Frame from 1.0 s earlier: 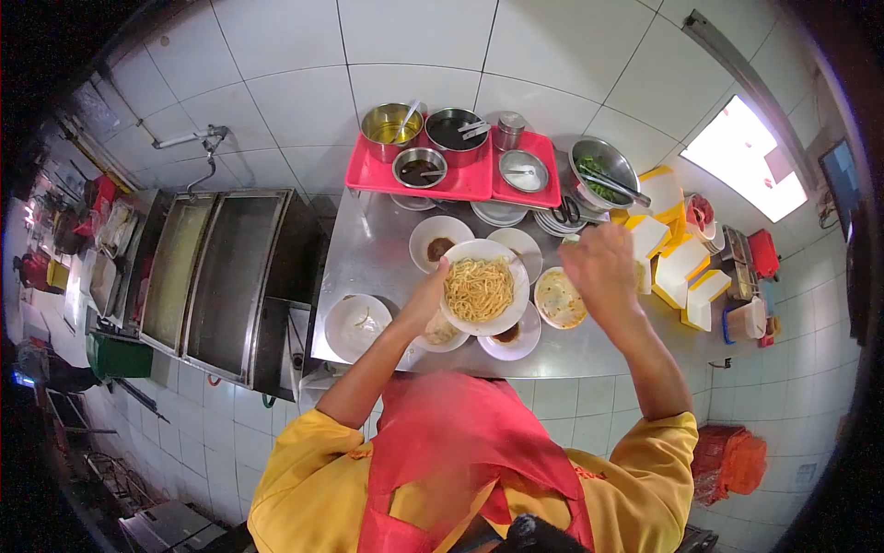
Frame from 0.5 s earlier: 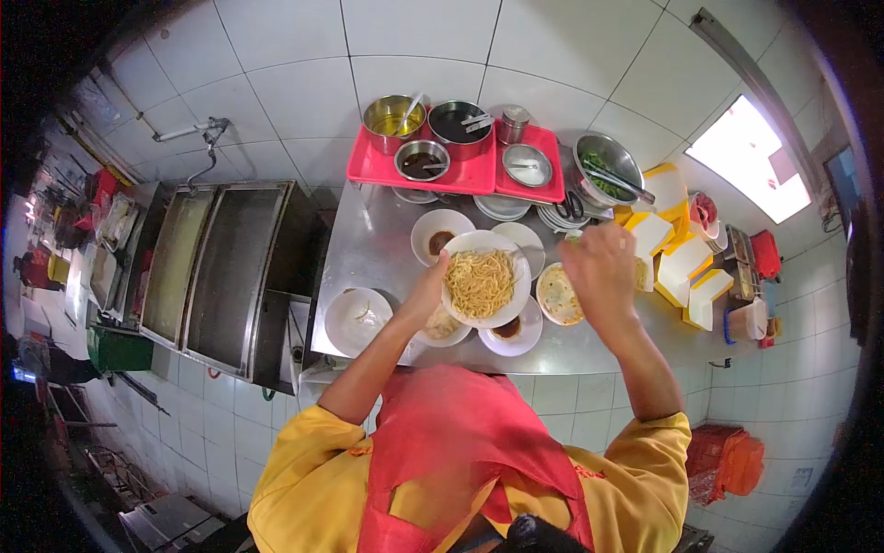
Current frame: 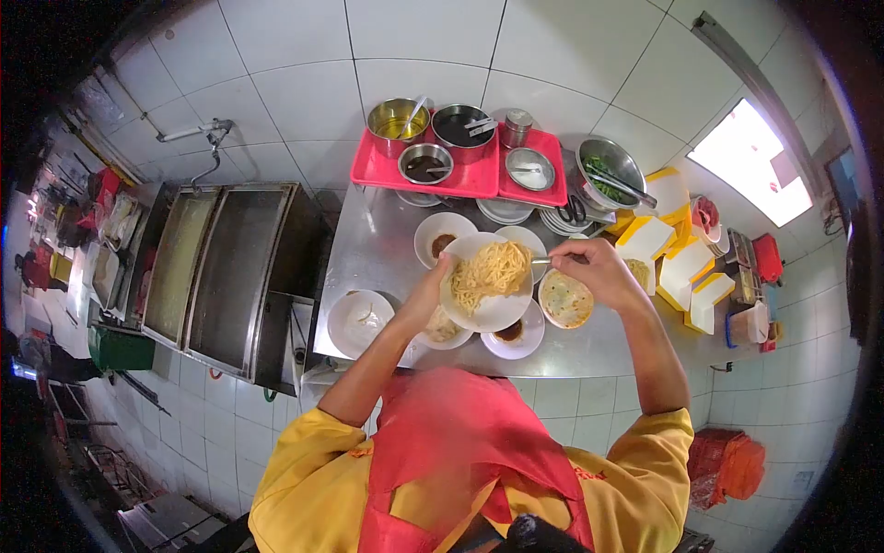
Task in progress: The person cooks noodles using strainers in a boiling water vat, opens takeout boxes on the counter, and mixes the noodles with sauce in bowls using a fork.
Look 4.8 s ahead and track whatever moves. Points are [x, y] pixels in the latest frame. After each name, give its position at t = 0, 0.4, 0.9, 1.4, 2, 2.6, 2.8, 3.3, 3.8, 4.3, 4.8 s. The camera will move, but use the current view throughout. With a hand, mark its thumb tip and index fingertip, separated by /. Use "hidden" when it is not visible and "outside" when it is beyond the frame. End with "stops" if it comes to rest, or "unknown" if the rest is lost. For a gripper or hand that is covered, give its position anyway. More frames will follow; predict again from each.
white bowl of noodles: [486, 282] [486, 285] [482, 285] [487, 286] [478, 283] [471, 282] [474, 283] [469, 282] [468, 288] [449, 301] [450, 296]
metal fork: [540, 261] [558, 265] [538, 262] [529, 281] [532, 271] [535, 261] [517, 281] [536, 243] [524, 275] [464, 289] [475, 294]
left hand: [443, 249]/[463, 257] [446, 250]/[470, 258] [441, 253]/[463, 260] [444, 252]/[469, 259] [434, 250]/[457, 256] [427, 253]/[452, 261] [433, 255]/[456, 263] [426, 253]/[449, 259] [429, 257]/[450, 263] [403, 279]/[433, 283] [410, 281]/[428, 291]
right hand: [556, 260]/[550, 257] [595, 252]/[598, 251] [555, 269]/[554, 266] [557, 281]/[562, 275] [567, 268]/[567, 260] [557, 270]/[556, 264] [542, 281]/[542, 273] [570, 251]/[568, 242] [547, 274]/[547, 263] [485, 283]/[471, 281] [492, 284]/[481, 279]

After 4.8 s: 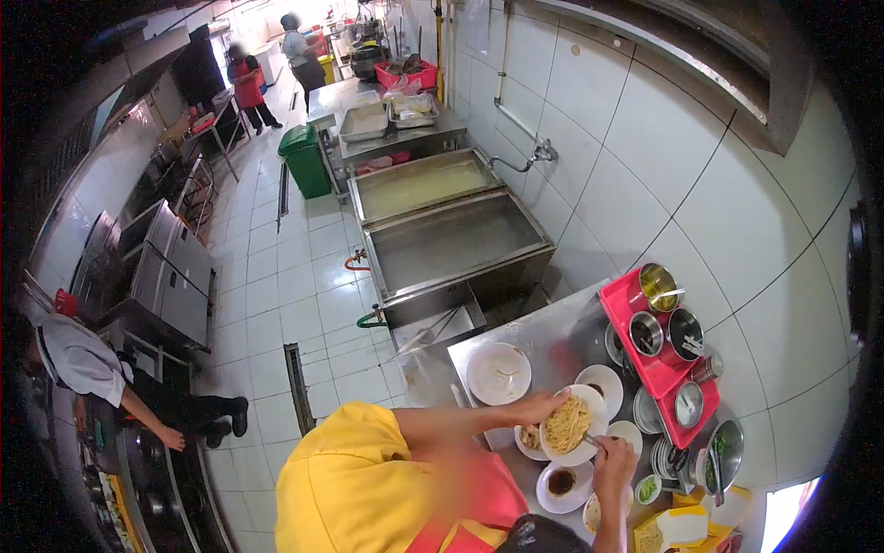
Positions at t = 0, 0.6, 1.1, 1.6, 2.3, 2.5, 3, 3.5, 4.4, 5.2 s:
white bowl of noodles: [572, 424] [576, 428] [577, 428] [577, 429] [581, 432] [576, 443] [583, 444] [588, 445] outside outside
metal fork: [591, 440] [658, 443] [660, 445] [629, 440] [628, 450] [589, 461] [675, 455] [642, 472] outside outside
left hand: [568, 389]/[562, 406] [573, 388]/[571, 415] [575, 388]/[573, 413] [579, 388]/[574, 417] [582, 393]/[577, 418] [582, 408]/[570, 425] [583, 401]/[580, 416] [591, 405]/[586, 423] [585, 538]/[576, 545] [617, 540]/[602, 542]
right hand: [606, 445]/[605, 435] [647, 450]/[648, 448] [648, 462]/[652, 451] [647, 451]/[652, 445] [642, 457]/[646, 454] [600, 462]/[598, 458] [682, 463]/[683, 452] [656, 492]/[660, 483] outside outside

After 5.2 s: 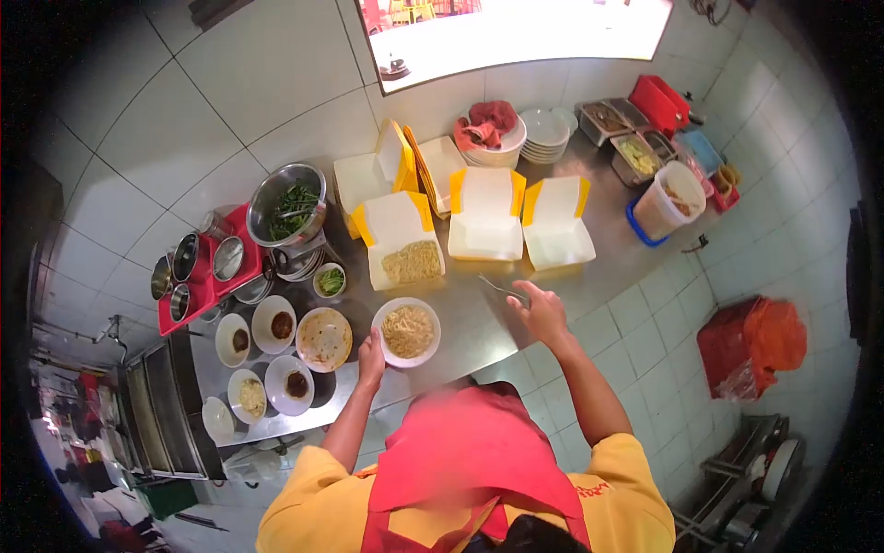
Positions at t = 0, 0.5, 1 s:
metal fork: [500, 289] [469, 275] [326, 159]
yellow and white takeout box: [486, 214] [477, 220] [366, 140]
left hand: [373, 325]/[387, 334] [342, 330]/[340, 322] [346, 325]/[349, 317]
right hand: [515, 295]/[519, 286] [478, 273]/[490, 270] [338, 167]/[350, 165]

